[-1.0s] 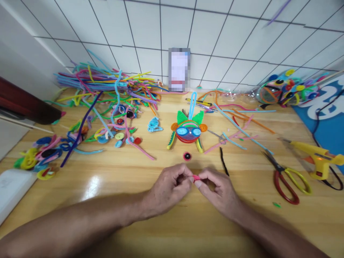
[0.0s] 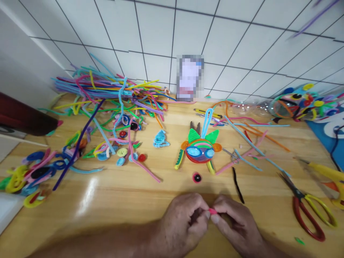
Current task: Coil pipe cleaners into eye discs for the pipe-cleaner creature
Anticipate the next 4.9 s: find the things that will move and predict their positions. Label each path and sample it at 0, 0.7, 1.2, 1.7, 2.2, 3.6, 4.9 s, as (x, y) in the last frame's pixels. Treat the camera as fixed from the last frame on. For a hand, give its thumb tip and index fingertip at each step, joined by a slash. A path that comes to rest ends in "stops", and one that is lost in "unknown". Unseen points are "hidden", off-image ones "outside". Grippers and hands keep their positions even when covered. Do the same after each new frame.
pink pipe-cleaner coil: (212, 211) (209, 209) (209, 213) (209, 213) (208, 201) (221, 225) (210, 204)
left hand: (205, 214)/(206, 221) (204, 213)/(202, 217) (212, 216)/(202, 218) (212, 217)/(203, 217) (208, 206)/(199, 208) (211, 226)/(224, 233) (210, 207)/(203, 210)
right hand: (212, 212)/(213, 220) (210, 211)/(210, 216) (212, 213)/(211, 220) (212, 211)/(212, 219) (213, 202)/(211, 203) (222, 225)/(220, 227) (213, 203)/(215, 210)

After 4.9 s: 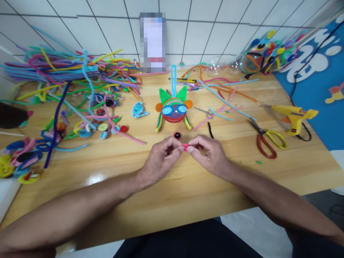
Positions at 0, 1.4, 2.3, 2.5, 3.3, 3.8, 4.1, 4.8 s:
pink pipe-cleaner coil: (185, 147) (185, 147) (185, 146) (185, 147) (189, 154) (188, 151) stops
left hand: (184, 147)/(180, 153) (184, 148)/(182, 153) (182, 148)/(181, 153) (181, 149)/(183, 152) (184, 157)/(189, 153) (183, 155)/(189, 154) stops

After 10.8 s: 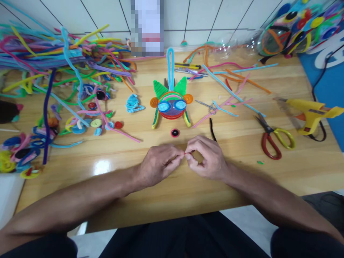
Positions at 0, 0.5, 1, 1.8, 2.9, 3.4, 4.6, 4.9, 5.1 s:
pink pipe-cleaner coil: (186, 153) (183, 147) (183, 147) (180, 148) (180, 148) (181, 148) (180, 151) stops
left hand: (182, 157)/(184, 158) (180, 150)/(179, 153) (178, 148)/(180, 141) (171, 138)/(169, 143) (170, 164)/(178, 151) (169, 163)/(180, 152) (170, 166)/(178, 153) (170, 165)/(178, 153) (170, 167)/(175, 159)
right hand: (189, 153)/(188, 156) (188, 146)/(189, 150) (189, 145)/(190, 149) (187, 150)/(186, 148) (186, 148)/(184, 148) (186, 149)/(184, 149) (185, 150)/(183, 151) (184, 150)/(183, 149) (186, 145)/(185, 147)

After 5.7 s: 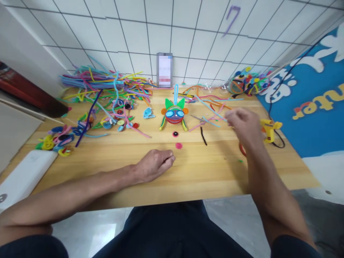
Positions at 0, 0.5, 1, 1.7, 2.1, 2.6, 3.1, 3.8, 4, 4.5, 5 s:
short black pipe cleaner: (203, 136) (203, 145) (185, 146) (184, 144) (182, 143) (178, 137) (177, 145) (175, 142) (176, 139) (177, 138) (175, 140)
left hand: (172, 158)/(166, 165) (176, 154)/(175, 157) (172, 149)/(170, 153) (172, 150)/(171, 152) (174, 152)/(170, 157) (175, 149)/(169, 154) (177, 150)/(172, 155) (172, 146)/(171, 150) (170, 139)/(167, 144) (171, 141)/(167, 145) (168, 141)/(168, 145)
right hand: (226, 115)/(226, 122) (203, 145)/(203, 147) (186, 149)/(186, 151) (190, 139)/(189, 141) (183, 138)/(187, 139) (191, 132)/(192, 135) (177, 141)/(176, 145) (177, 139)/(177, 142) (178, 139)/(178, 143) (179, 138)/(178, 141) (177, 141)/(177, 145)

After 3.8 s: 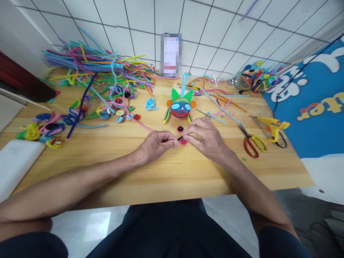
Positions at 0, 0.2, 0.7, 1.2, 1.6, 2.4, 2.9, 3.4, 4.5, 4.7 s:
short black pipe cleaner: (181, 138) (182, 135) (184, 134) (180, 135) (179, 136) (178, 140) (176, 130) (177, 130) (178, 134) (172, 131)
left hand: (178, 142)/(176, 147) (177, 135)/(174, 140) (178, 137)/(173, 140) (174, 136)/(174, 141) (174, 130)/(175, 134) (172, 126)/(169, 132) (171, 130)/(170, 133) (171, 117)/(171, 124) (174, 127)/(169, 131) (170, 119)/(168, 125)
right hand: (185, 135)/(184, 137) (186, 135)/(185, 139) (187, 134)/(186, 137) (184, 137)/(184, 141) (181, 137)/(183, 141) (177, 135)/(179, 139) (181, 134)/(182, 137) (173, 127)/(178, 131) (173, 129)/(176, 133) (171, 124)/(175, 129)

